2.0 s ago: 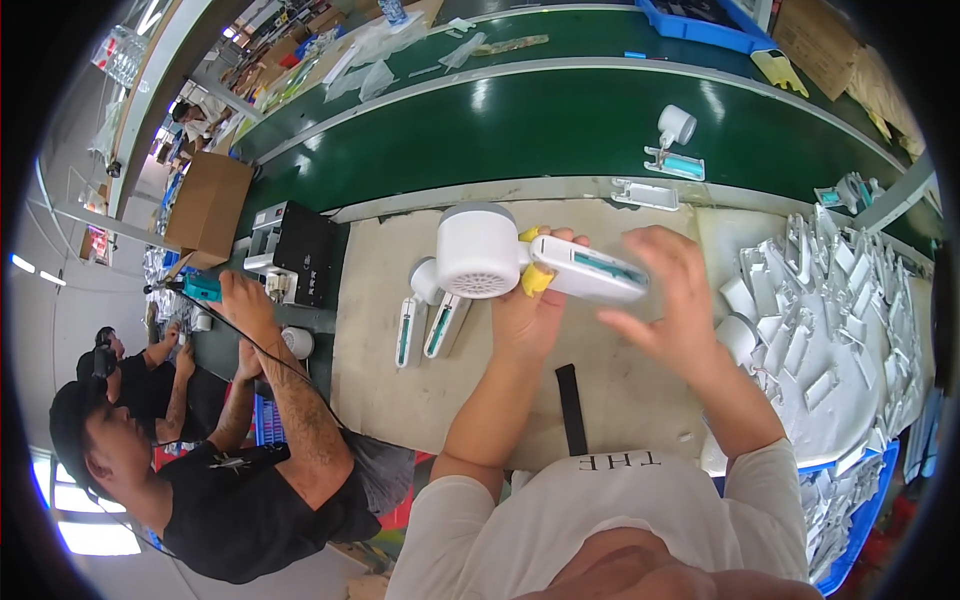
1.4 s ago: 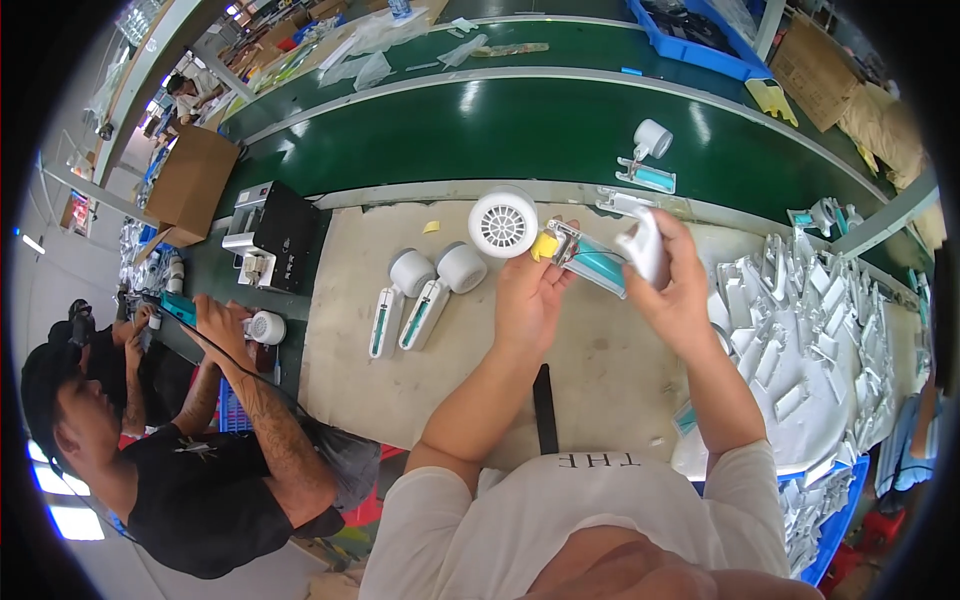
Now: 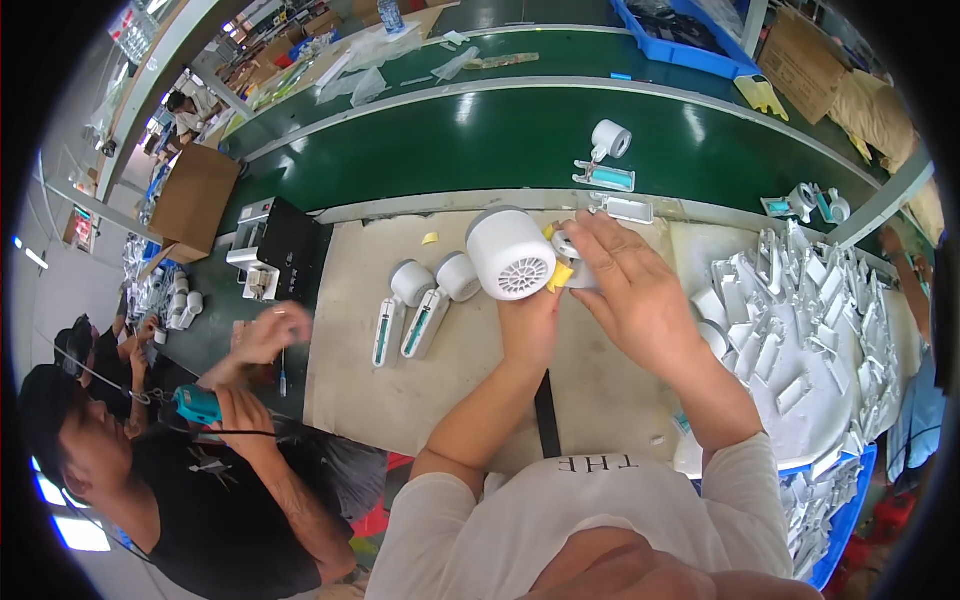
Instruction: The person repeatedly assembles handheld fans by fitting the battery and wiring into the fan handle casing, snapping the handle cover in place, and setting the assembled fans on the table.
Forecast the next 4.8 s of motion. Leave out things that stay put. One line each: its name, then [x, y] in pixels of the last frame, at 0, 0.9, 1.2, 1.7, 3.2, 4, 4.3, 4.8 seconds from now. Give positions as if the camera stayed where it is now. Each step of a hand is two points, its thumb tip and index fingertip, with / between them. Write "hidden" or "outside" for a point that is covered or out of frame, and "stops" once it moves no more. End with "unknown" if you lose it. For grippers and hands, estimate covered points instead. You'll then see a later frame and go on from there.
white handheld fan: [547, 261] [513, 258] [465, 258] [466, 253] [378, 307] stops
white handheld fan: [606, 159] [606, 159] [606, 159] [606, 159] [530, 168] [612, 329] [640, 328] [650, 340]
white plastic handle cover: [588, 267] [547, 289] [490, 276] [509, 264] [372, 332] stops
left hand: [556, 268]/[541, 235] [508, 261]/[509, 236] [455, 252]/[470, 233] [463, 249]/[471, 229] [426, 278]/[422, 256] [593, 294]/[618, 295] [619, 325]/[625, 317] [627, 358]/[622, 333]
right hand: [589, 292]/[580, 226] [565, 321]/[578, 306] [550, 321]/[538, 254] [524, 284]/[538, 249] [537, 192]/[542, 165] [662, 344]/[671, 263] [702, 325]/[682, 316] [679, 359]/[660, 304]

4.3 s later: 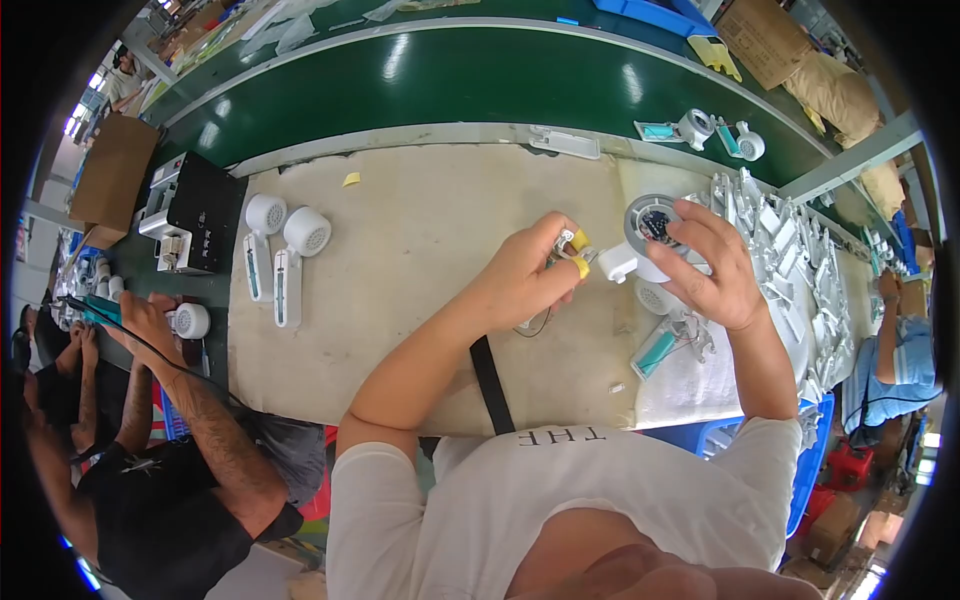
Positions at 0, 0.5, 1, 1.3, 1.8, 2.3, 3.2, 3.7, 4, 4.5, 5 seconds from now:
white handheld fan: [600, 262] [612, 276] [629, 314] [596, 219] [600, 195] [564, 189] [442, 134] [446, 129] [447, 137] [411, 134] [339, 225]
white handheld fan: [677, 130] [677, 130] [677, 130] [677, 130] [677, 130] [677, 130] [677, 130] [677, 130] [677, 130] [677, 130] [571, 96]
white plastic handle cover: hidden hidden [781, 339] [753, 341] [760, 264] [615, 212] [494, 151] [491, 151] [481, 154] [446, 167] [317, 262]
left hand: [574, 261]/[579, 252] [581, 299]/[575, 272] [598, 314]/[601, 302] [586, 219]/[594, 200] [583, 204]/[590, 176] [559, 197]/[555, 170] [427, 143]/[429, 111] [432, 132]/[444, 110] [434, 132]/[452, 123] [413, 141]/[407, 128] [379, 209]/[376, 183]
right hand: [667, 262]/[650, 247] [645, 298]/[622, 236] [684, 327]/[678, 283] [750, 332]/[777, 335] [735, 271]/[737, 238] [583, 232]/[591, 162] [509, 205]/[522, 186] [508, 178]/[529, 183] [518, 144]/[528, 171] [488, 175]/[493, 170] [563, 120]/[537, 103]

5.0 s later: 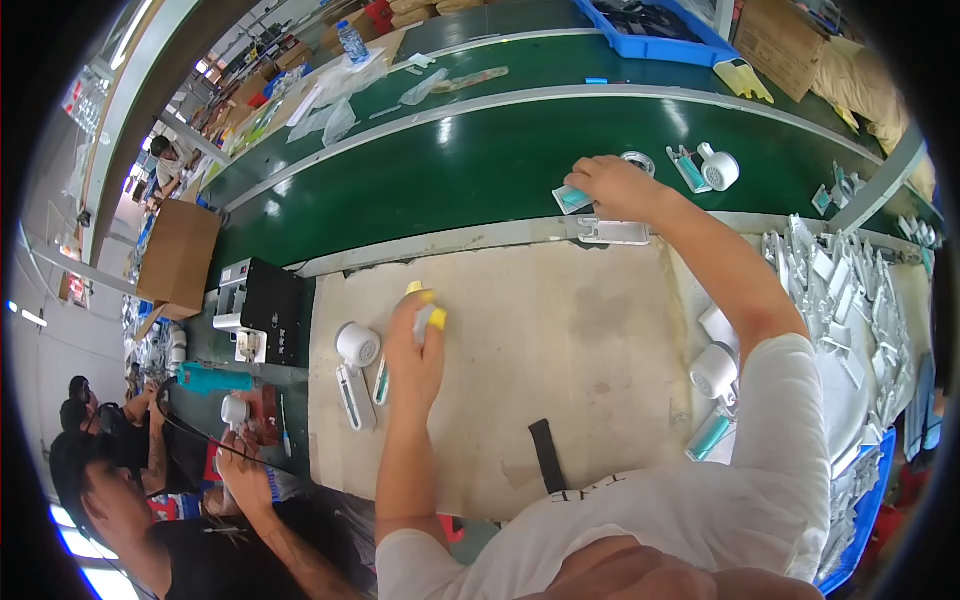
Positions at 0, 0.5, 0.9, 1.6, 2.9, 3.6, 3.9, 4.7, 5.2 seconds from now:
white handheld fan: [603, 184] [599, 375] [626, 370] [639, 349] [607, 290] [614, 296] [588, 292] [517, 324] [502, 302]
white plastic handle cover: hidden hidden hidden hidden [786, 326] [683, 298] [649, 327] [583, 349] [503, 353]
left hand: [438, 323]/[431, 298] [573, 314]/[610, 327] [593, 335]/[633, 342] [608, 380]/[603, 361] [607, 309]/[618, 280] [620, 331]/[617, 291] [594, 317]/[589, 278] [543, 346]/[514, 288] [496, 324]/[489, 300]
right hand: [603, 201]/[575, 187] [619, 383]/[576, 373] [644, 401]/[630, 307] [694, 368]/[667, 336] [757, 340]/[773, 295] [652, 324]/[663, 279] [647, 343]/[655, 276] [613, 365]/[631, 352] [598, 317]/[602, 287]

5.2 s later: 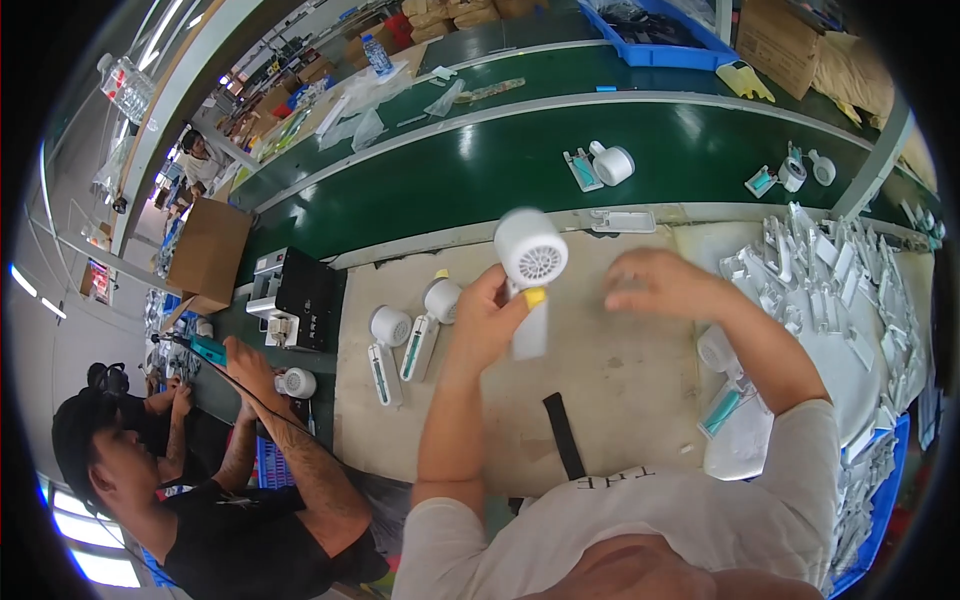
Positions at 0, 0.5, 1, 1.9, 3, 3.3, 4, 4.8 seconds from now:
white handheld fan: [530, 280] [437, 344] [447, 337] stops
white handheld fan: [598, 167] [585, 165] [611, 296] [669, 355] [681, 280] [651, 272] [630, 279] [576, 251]
white plastic handle cover: [530, 325] [427, 371] [437, 361] stops
white plastic handle cover: hidden hidden hidden hidden [828, 347] [777, 328] [678, 294] [637, 273]
left hand: [524, 297]/[519, 276] [474, 304]/[470, 278] [557, 283]/[602, 276] [644, 362]/[638, 346] [657, 280]/[666, 259] [639, 276]/[646, 253] [624, 276]/[620, 250] [567, 257]/[562, 232]
right hand: [617, 293]/[621, 269] [609, 184]/[598, 144] [670, 291]/[642, 228] [712, 357]/[694, 303] [823, 329]/[837, 311] [801, 296]/[770, 261] [644, 297]/[643, 239] [615, 313]/[635, 303]

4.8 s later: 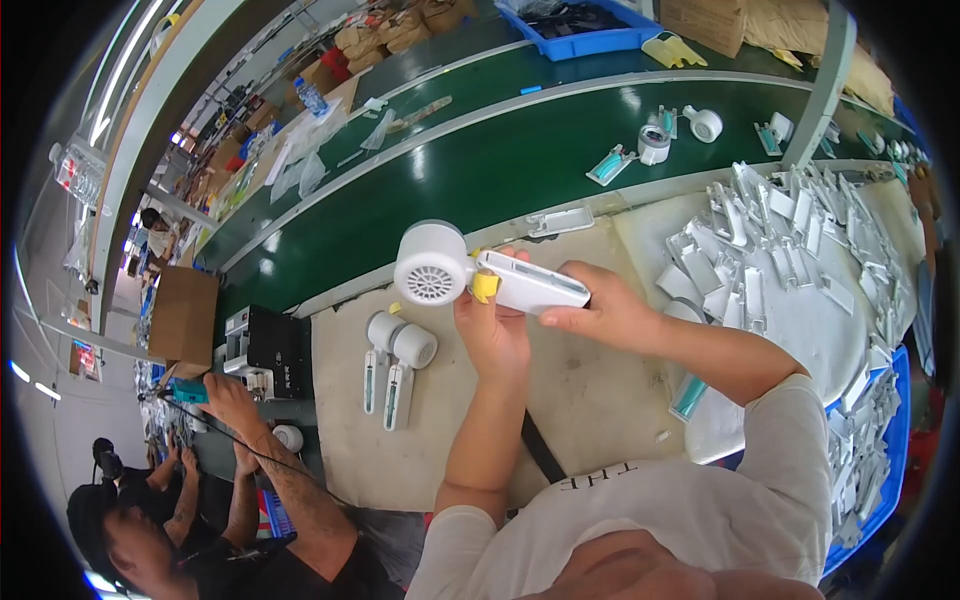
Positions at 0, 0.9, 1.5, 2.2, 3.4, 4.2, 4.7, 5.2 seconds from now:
white handheld fan: [483, 274] [481, 260] [495, 261] [485, 367] [357, 378] stops
white handheld fan: [631, 154] [631, 154] [631, 154] [631, 154] [546, 291] [583, 344] [581, 339] [596, 330]
white plastic handle cover: [531, 289] [517, 267] [526, 275] [452, 387] [354, 402] stops
left hand: [487, 277]/[480, 252] [471, 258]/[485, 237] [483, 259]/[499, 239] [478, 380]/[471, 363] [506, 260]/[539, 267] [578, 331]/[584, 321] [584, 346]/[577, 324] [598, 356]/[590, 332]
right hand: [548, 321]/[571, 305] [535, 297]/[557, 280] [550, 320]/[569, 285] [625, 283]/[631, 273] [617, 237]/[579, 260] [655, 292]/[633, 262] [657, 297]/[617, 267] [644, 323]/[589, 283]

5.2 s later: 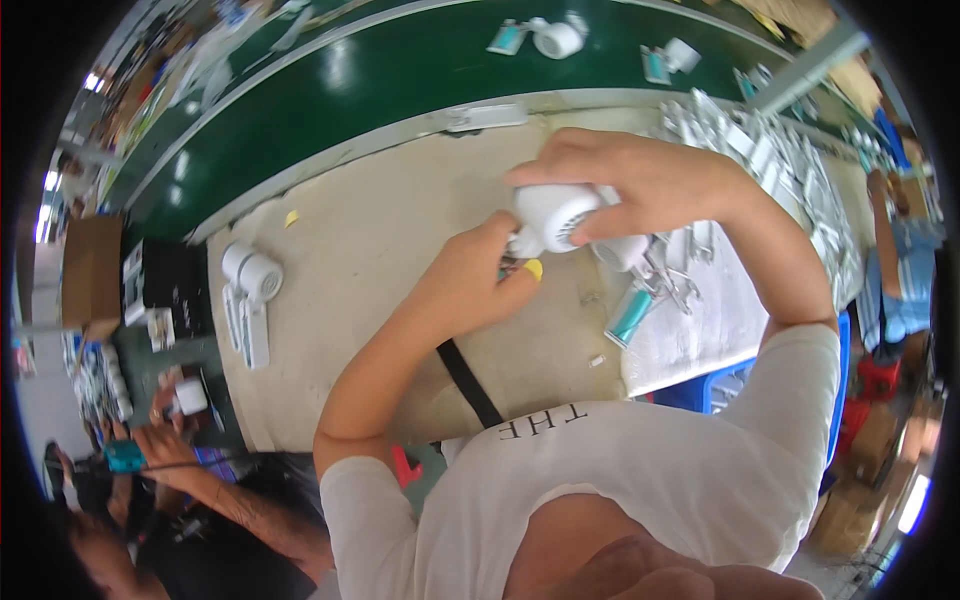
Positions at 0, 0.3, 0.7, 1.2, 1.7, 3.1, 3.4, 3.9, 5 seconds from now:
white handheld fan: [537, 234] [531, 227] [502, 189] [468, 165] [464, 174] [286, 264] [260, 285] [272, 296] [272, 296]
white handheld fan: [538, 37] [538, 37] [538, 37] [538, 37] [538, 37] [458, 46] [460, 50] [536, 229] [566, 240]
white plastic handle cover: hidden hidden [705, 209] [720, 202] [562, 149] hidden [262, 323] [274, 324] [274, 324]
left hand: [527, 269]/[517, 240] [520, 236]/[530, 222] [500, 182]/[524, 176] [469, 179]/[480, 147] [468, 191]/[471, 149] [303, 277]/[285, 264] [310, 241]/[295, 216] [499, 174]/[568, 221] [553, 267]/[534, 243]
right hand: [588, 235]/[522, 181] [659, 171]/[637, 140] [722, 235]/[701, 208] [694, 217]/[691, 185] [540, 184]/[546, 144] [464, 65]/[487, 24] [493, 56]/[461, 21] [596, 198]/[560, 231] [613, 246]/[564, 192]

